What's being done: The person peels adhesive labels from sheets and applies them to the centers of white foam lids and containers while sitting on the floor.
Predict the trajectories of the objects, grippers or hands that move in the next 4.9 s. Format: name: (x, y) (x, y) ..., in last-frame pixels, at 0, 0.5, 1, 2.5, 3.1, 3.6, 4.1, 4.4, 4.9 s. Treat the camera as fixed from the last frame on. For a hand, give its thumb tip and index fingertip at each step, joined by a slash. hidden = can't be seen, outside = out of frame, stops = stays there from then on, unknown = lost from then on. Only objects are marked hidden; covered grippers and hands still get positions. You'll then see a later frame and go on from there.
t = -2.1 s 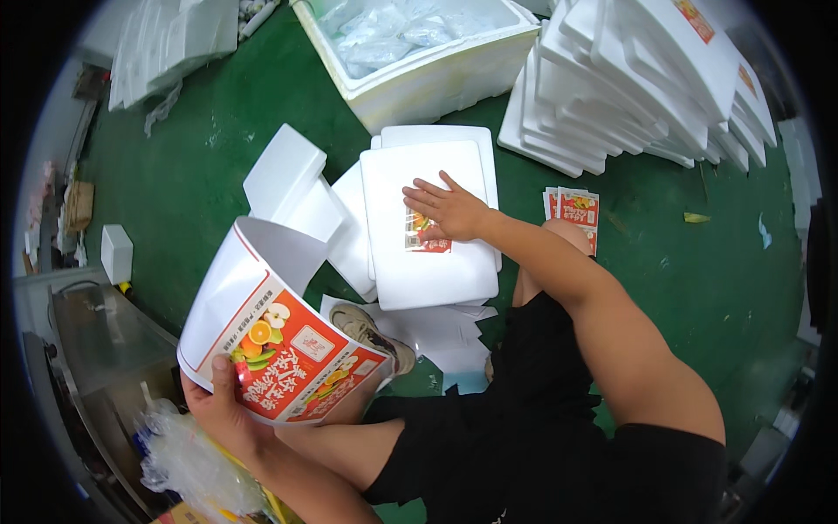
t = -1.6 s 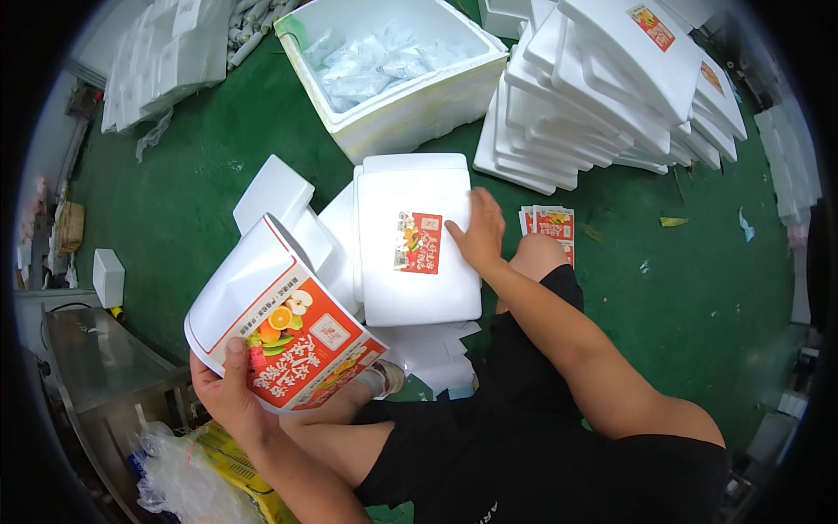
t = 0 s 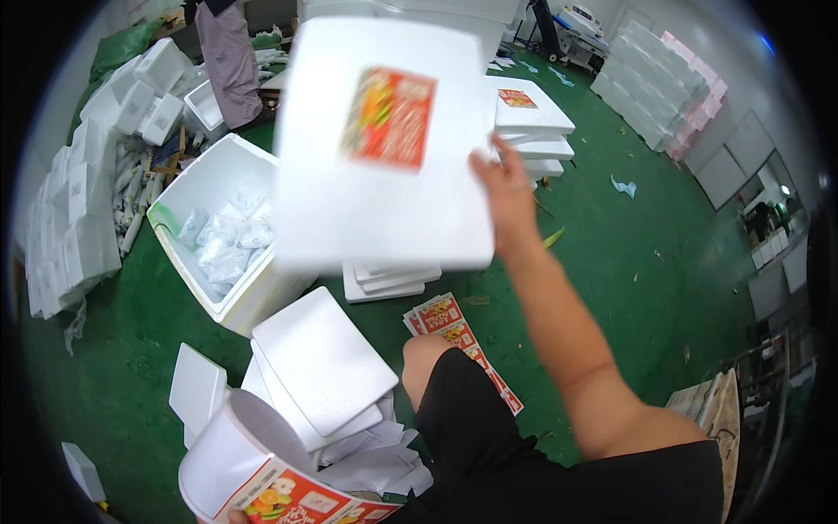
white foam lid: (386, 144) (435, 164) stops
white foam lid: (323, 358) (323, 358) (323, 358) (323, 358) (323, 358) (315, 367) (289, 276) (435, 80) (460, 116)
label sheet strip: (255, 472) (281, 467) (289, 441) (279, 498) (305, 509) (303, 515) (263, 474) (279, 472) (305, 425)
red fruit label: (281, 500) (307, 480) (285, 437) (307, 312) (332, 349) (330, 354) (297, 297) (454, 56) (471, 80)
red fruit label: hidden hidden hidden (299, 517) (319, 512) (315, 514) (283, 496) (297, 491) (305, 436)
left hand: (234, 505)/(206, 488) (251, 485)/(230, 472) (313, 476)/(297, 465) (260, 516)/(236, 507) (286, 514)/(257, 503) (280, 515)/(249, 502) (231, 503)/(199, 485) (252, 497)/(220, 477) (306, 468)/(268, 439)
right hand: (470, 157)/(485, 139) (328, 478)/(300, 418) (307, 483)/(291, 469) (334, 327)/(324, 322) (314, 356)/(312, 324) (324, 334)/(340, 302) (353, 307)/(364, 261) (526, 81)/(519, 89) (313, 418)/(308, 342)

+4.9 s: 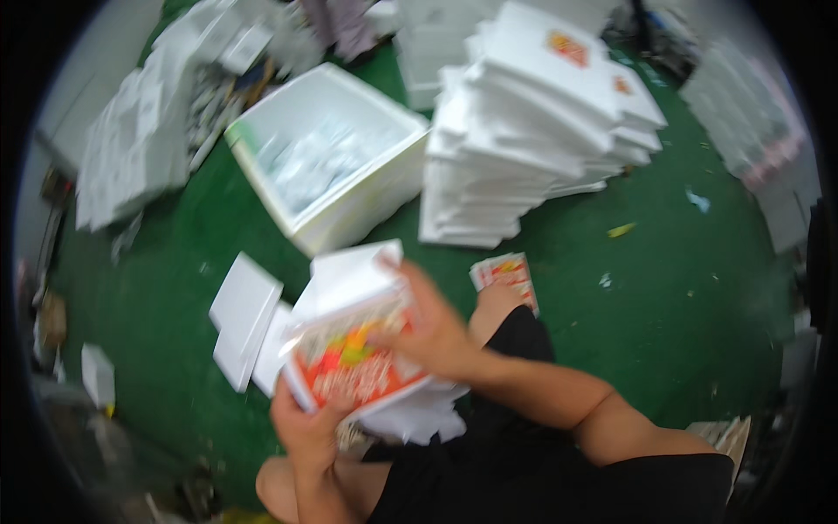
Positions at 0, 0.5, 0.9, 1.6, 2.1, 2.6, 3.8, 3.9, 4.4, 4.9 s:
white foam lid: (356, 269) (356, 269) (356, 269) (356, 269) (356, 269) (356, 269) (356, 269) (356, 269) (356, 269) (385, 270)
label sheet strip: (351, 351) (338, 338) (340, 354) (350, 391) (372, 390) (361, 379) (311, 434) stops
red fruit label: (356, 356) (351, 362) (354, 360) (374, 386) (379, 392) (385, 397) (351, 316) (354, 314) (349, 315) (331, 304)
left hand: (350, 390)/(314, 356) (378, 404)/(363, 367) (349, 388)/(355, 382) (354, 408)/(356, 407) (368, 415)/(367, 413) (387, 416)/(389, 423) (371, 376)/(348, 360) (372, 375)/(350, 358) (368, 375)/(343, 359) (315, 369)/(319, 368)
right hand: (370, 338)/(380, 260) (356, 396)/(333, 368) (366, 381)/(359, 362) (403, 332)/(399, 328) (399, 368)/(394, 370) (401, 405)/(399, 404) (349, 342)/(331, 321) (355, 335)/(335, 313) (389, 386)/(370, 369) (389, 343)/(404, 309)

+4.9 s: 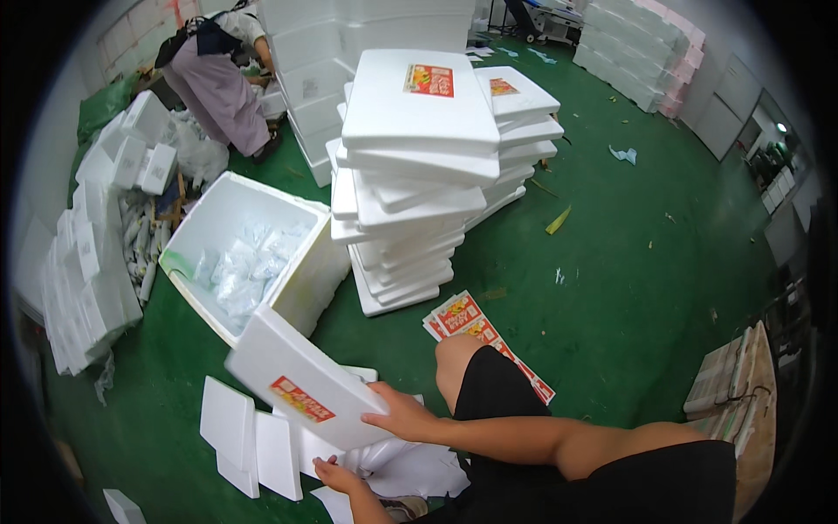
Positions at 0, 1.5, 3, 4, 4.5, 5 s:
white foam lid: (308, 380) hidden hidden (406, 79) stops
white foam lid: (228, 419) (224, 427) (313, 417) stops
white foam lid: (237, 473) (234, 472) (293, 450) stops
label sheet strip: (482, 334) (482, 334) (482, 334) (433, 391) (355, 382) (383, 426)
red fruit label: (302, 400) hidden hidden (408, 61) stops
red fruit label: hidden hidden (460, 310) (388, 327) (329, 339) (358, 389)
red fruit label: hidden hidden hidden hidden (366, 393) (395, 442)
left hand: (314, 459)/(319, 456) (241, 484)/(258, 483) outside/(267, 516) (371, 413)/(386, 400) (382, 444)/(355, 414) (404, 450)/(378, 427)
right hand: (366, 420)/(369, 384) (237, 397)/(252, 377) (492, 333)/(499, 319) (482, 425)/(453, 408) (413, 375)/(401, 351) (371, 432)/(354, 406)

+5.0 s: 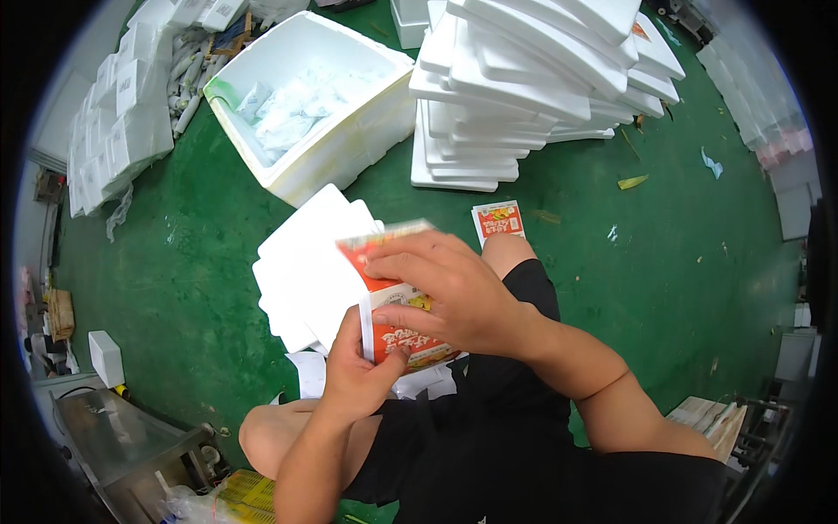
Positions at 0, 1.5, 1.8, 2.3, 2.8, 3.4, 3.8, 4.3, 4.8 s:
white foam lid: (314, 262) (314, 262) (314, 262) (314, 262) (307, 223) outside stops
label sheet strip: (397, 308) (480, 404) (494, 396) (485, 390) (458, 399) (440, 339) (359, 264) (381, 343) (411, 304)
red fruit label: (386, 255) (323, 258) (325, 250) (334, 266) (287, 233) outside outside hidden hidden
red fruit label: (409, 334) hidden hidden hidden hidden (435, 384) (353, 262) (353, 323) (449, 232)
red fruit label: hidden hidden hidden hidden hidden hidden (394, 323) (394, 359) (400, 370)
left hand: (414, 346)/(394, 307) (426, 441)/(429, 423) (431, 433)/(435, 417) (430, 429)/(429, 408) (414, 423)/(426, 403) (411, 389)/(400, 375) (325, 318)/(312, 299) (374, 345)/(361, 327) (378, 378)/(370, 344)
right hand: (388, 313)/(381, 274) (332, 284)/(320, 272) (317, 285)/(297, 252) (378, 248)/(386, 213) (376, 251)/(384, 210) (621, 77)/(636, 63) (417, 280)/(429, 219) (362, 332)/(355, 318) (464, 187)/(450, 189)

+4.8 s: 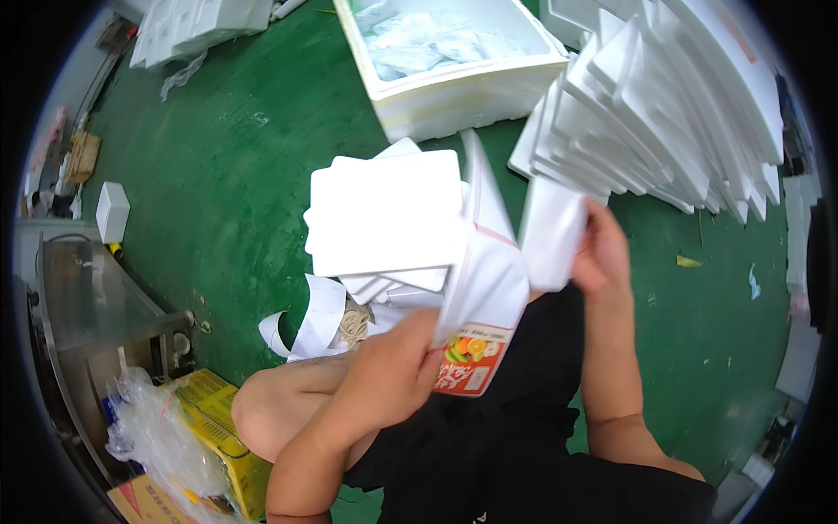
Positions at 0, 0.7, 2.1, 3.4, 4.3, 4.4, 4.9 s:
white foam lid: (386, 214) (386, 214) hidden (745, 63) stops
label sheet strip: (482, 288) (477, 405) (515, 355) (412, 338) (463, 376) (464, 376) (514, 330)
red fruit label: (553, 236) (384, 215) hidden hidden hidden hidden hidden
red fruit label: (469, 360) hidden hidden (466, 369) (491, 356) (493, 356) (398, 257)
left hand: (439, 360)/(448, 321) (454, 443)/(468, 429) (459, 412)/(473, 387) (466, 367)/(483, 312) (467, 364)/(466, 302) (468, 365)/(469, 302) (438, 418)/(465, 409)
right hand: (586, 201)/(572, 196) (364, 235)/(370, 199) unknown

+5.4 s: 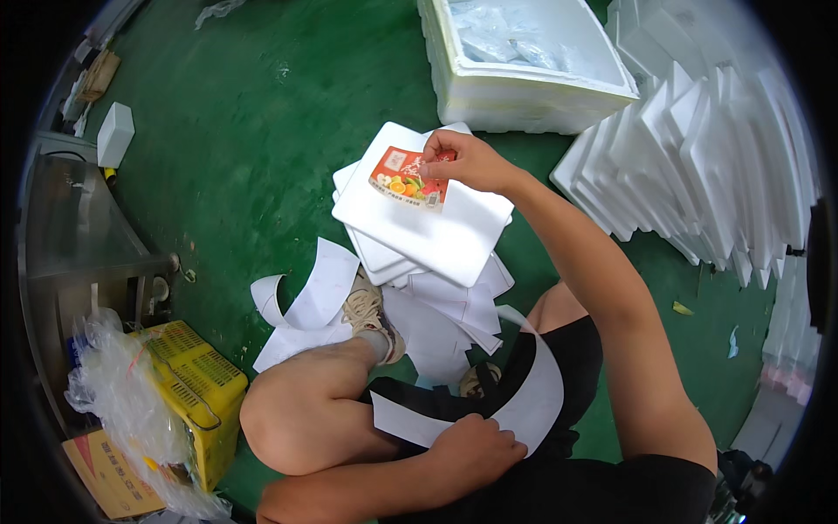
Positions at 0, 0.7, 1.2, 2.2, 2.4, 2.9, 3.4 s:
label sheet strip: (524, 406) (508, 415) (500, 415) (528, 401) (533, 402) (532, 387) (553, 315)
red fruit label: (411, 178) (431, 197) (421, 197) (421, 200) (418, 201) hidden hidden
left hand: (494, 460)/(508, 450) (491, 469)/(504, 458) (484, 460)/(500, 448) (488, 430)/(499, 426) (492, 429)/(502, 427) (490, 423)/(504, 419) (520, 377)/(526, 360)
right hand: (426, 170)/(428, 166) (404, 217)/(404, 182) (379, 239)/(383, 190) (478, 198)/(497, 187) (474, 200)/(490, 191) unknown

